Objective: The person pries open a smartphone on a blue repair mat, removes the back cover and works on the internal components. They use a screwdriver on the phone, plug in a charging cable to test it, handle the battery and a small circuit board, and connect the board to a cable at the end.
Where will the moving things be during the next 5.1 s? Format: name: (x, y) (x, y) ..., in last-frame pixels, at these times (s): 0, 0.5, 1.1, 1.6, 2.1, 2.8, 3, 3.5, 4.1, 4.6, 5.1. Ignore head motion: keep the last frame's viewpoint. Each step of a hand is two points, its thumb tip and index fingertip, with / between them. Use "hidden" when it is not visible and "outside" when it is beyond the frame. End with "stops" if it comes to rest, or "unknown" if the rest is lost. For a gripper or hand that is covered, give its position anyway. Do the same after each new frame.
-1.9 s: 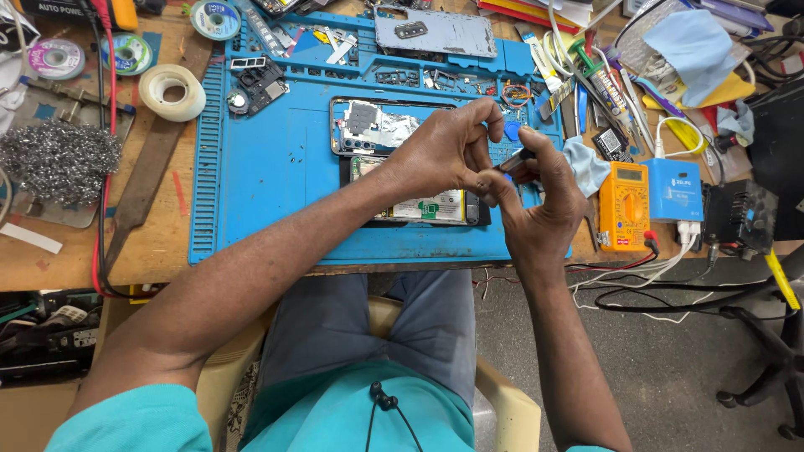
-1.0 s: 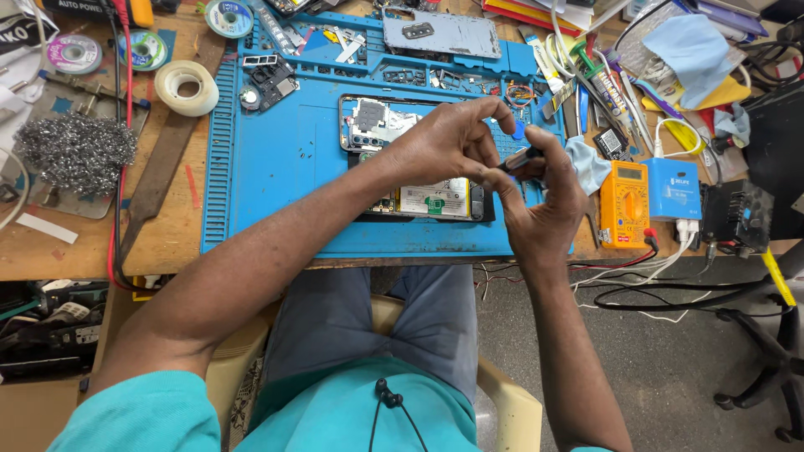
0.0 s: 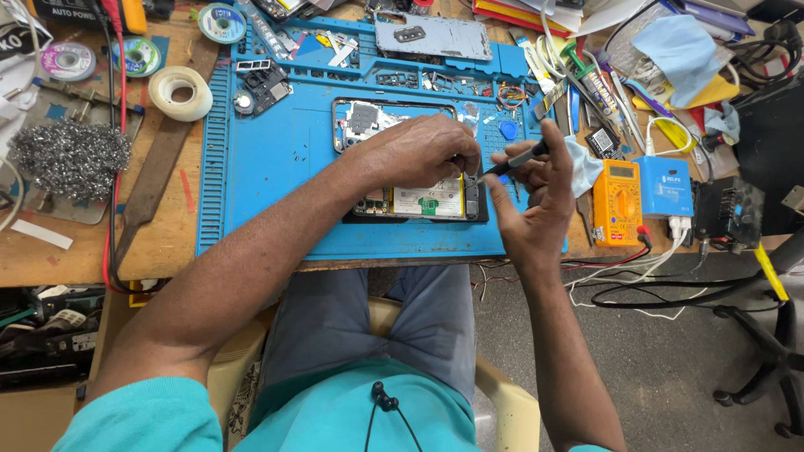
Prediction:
black and silver precision screwdriver: (518, 159) (559, 167) (567, 188) (566, 187) (570, 190) (571, 190) (571, 189) (570, 190) hidden hidden (569, 190)
left hand: (455, 175)/(467, 174) (459, 183)/(458, 182) (453, 181)/(456, 171) (450, 179)/(446, 167) (446, 179)/(446, 169) (448, 180)/(446, 166) (450, 182)/(440, 167) (444, 178)/(448, 170) (342, 127)/(331, 120) (281, 149)/(280, 140) (451, 228)/(477, 170)
right hand: (485, 184)/(547, 128) (529, 180)/(626, 152) (536, 192)/(624, 179) (529, 190)/(614, 179) (524, 191)/(610, 181) (524, 189)/(609, 181) (523, 190)/(608, 180) (525, 190)/(610, 179) (530, 188)/(611, 177) (533, 194)/(619, 177) (548, 186)/(618, 172)

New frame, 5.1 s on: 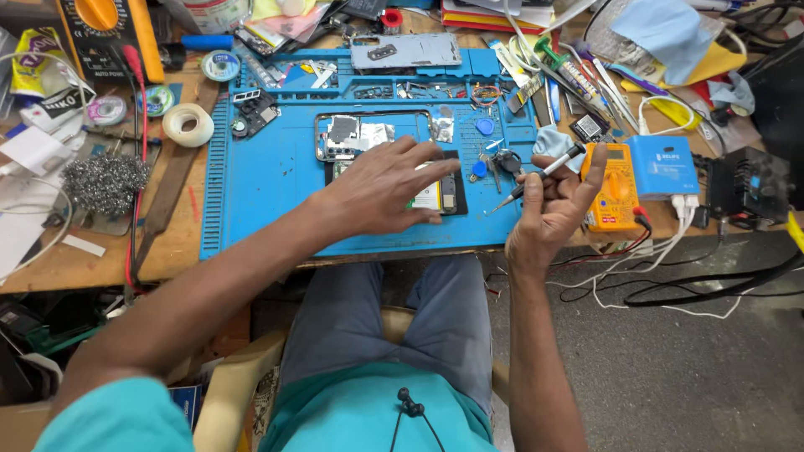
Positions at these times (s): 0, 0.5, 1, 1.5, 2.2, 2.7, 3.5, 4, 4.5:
opened smartphone with exposed battery: (404, 191) (404, 191) (404, 191) (404, 191) (394, 187) (395, 194) (409, 176) (413, 183) (420, 182)
small black phone speaker module: (448, 191) (447, 188) (442, 119) (469, 124) stops
left hand: (434, 223)/(452, 166) (451, 219)/(448, 164) (450, 158)/(445, 104) (444, 166)/(450, 113) (351, 223)/(350, 155) (339, 200)/(306, 142) (414, 188)/(401, 143) (422, 192)/(409, 141) (424, 193)/(414, 145)
right hand: (531, 177)/(601, 155) (531, 175)/(600, 155) (531, 174)/(598, 154) (533, 167)/(567, 134) (443, 218)/(450, 139) (441, 231)/(448, 160) (447, 171)/(457, 132) (422, 152)/(403, 113) (445, 142)/(453, 91)

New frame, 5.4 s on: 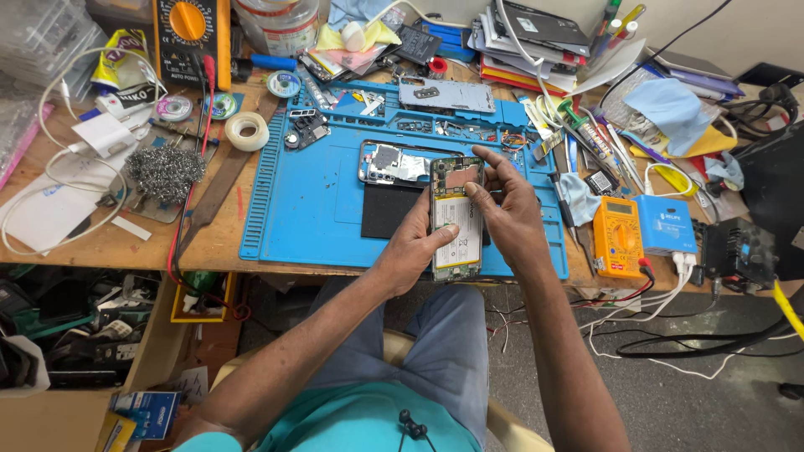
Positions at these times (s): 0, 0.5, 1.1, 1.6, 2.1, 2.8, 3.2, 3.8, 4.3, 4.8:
opened smartphone with exposed battery: (456, 218) (446, 222) (351, 231) (374, 272) (432, 294) (404, 301) (388, 301) (507, 383) (592, 335) (559, 307)
white charging cable: (634, 308) (634, 308) (634, 308) (589, 346) (627, 361) (585, 332) (587, 338) (650, 408) (652, 422) (609, 421)
left hand: (456, 229)/(455, 184) (444, 229)/(442, 185) (342, 230)/(363, 209) (380, 272)/(410, 249) (461, 299)/(481, 286) (415, 311)/(433, 286) (400, 308)/(417, 282) (521, 398)/(536, 389) (607, 334)/(627, 355) (575, 304)/(602, 300)
right hand: (465, 186)/(474, 150) (455, 183)/(474, 143) (579, 347)/(581, 339) (512, 364)/(517, 367) (631, 402)/(635, 392) (525, 333)/(537, 318) (530, 325)/(529, 318) (562, 423)/(558, 423) (549, 444)/(537, 426) outside

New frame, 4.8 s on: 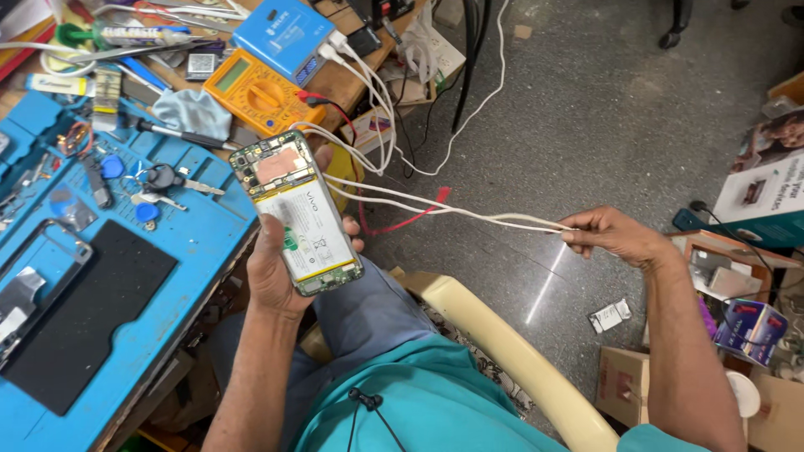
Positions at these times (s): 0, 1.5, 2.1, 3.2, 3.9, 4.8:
opened smartphone with exposed battery: (297, 212) (288, 294) (141, 268) (142, 275) (129, 283) (92, 299)
white charging cable: (452, 211) (466, 218) (313, 198) (306, 217) (334, 228) (336, 214)
left hand: (261, 224)/(316, 161) (231, 284)/(302, 258) (160, 266)/(112, 225) (136, 276)/(121, 233) (135, 287)/(96, 234) (148, 299)/(51, 246)
right hand: (566, 240)/(552, 236) (569, 129)/(558, 105) (257, 252)/(239, 234) (223, 283)/(191, 255) (224, 271)/(237, 270) (253, 268)/(262, 279)

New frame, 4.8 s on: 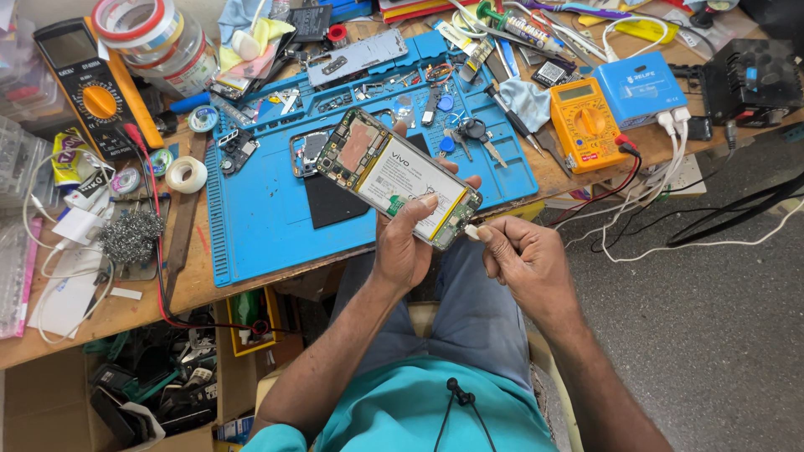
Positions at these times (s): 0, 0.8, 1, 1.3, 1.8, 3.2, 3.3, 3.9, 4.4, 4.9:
opened smartphone with exposed battery: (400, 177) (458, 163) (457, 173) (472, 188) (498, 216) outside outside (460, 393) (461, 394) (460, 374)
white charging cable: (572, 241) (479, 275) (463, 294) (470, 289) (480, 318) (504, 394) (496, 386) (486, 301) (494, 312) (486, 293)
left hand: (432, 201)/(403, 130) (432, 184)/(429, 145) (433, 177)/(437, 152) (449, 196)/(452, 171) (476, 275)/(468, 263) (449, 401)/(446, 392) (436, 374)/(450, 359) (444, 352)/(452, 342) (448, 361)/(455, 346) (445, 328)/(449, 316)
right hand: (481, 232)/(475, 244) (479, 216)/(480, 191) (476, 222)/(471, 203) (476, 241)/(475, 222) (494, 276)/(497, 260) (490, 443)/outside (488, 434)/(492, 444) (510, 375)/(514, 342) (467, 360)/(507, 289) (462, 345)/(499, 276)

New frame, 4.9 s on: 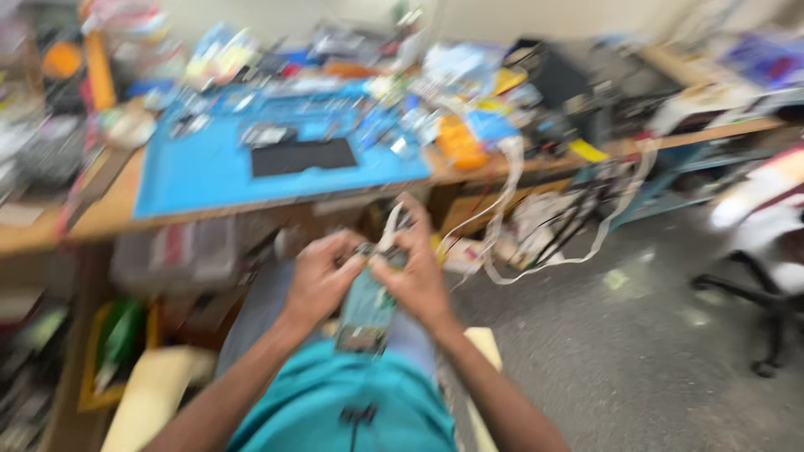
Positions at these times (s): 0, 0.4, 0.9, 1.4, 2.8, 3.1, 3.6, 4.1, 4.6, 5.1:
opened smartphone with exposed battery: (371, 301) (364, 301) (372, 309) (400, 233) (438, 224) (440, 224) stops
white charging cable: (393, 223) (394, 212) (476, 226) (406, 331) (433, 304) (435, 301) (435, 300) (435, 301) (435, 299) (439, 291)
left hand: (360, 259)/(363, 254) (358, 245)/(370, 240) (384, 249)/(403, 252) (389, 219)/(394, 195) (442, 204)/(445, 190) (445, 204)/(446, 190) (443, 209)/(447, 205) (442, 204)/(447, 196) (447, 205)/(449, 196) (461, 220)/(460, 197)
right hand: (373, 268)/(403, 205) (421, 274)/(414, 225) (402, 277)/(392, 255) (391, 281)/(394, 276) (418, 265)/(419, 257) (421, 266)/(421, 260) (422, 264)/(421, 261) (420, 266)/(419, 262) (418, 268)/(419, 264) (425, 262)/(430, 248)

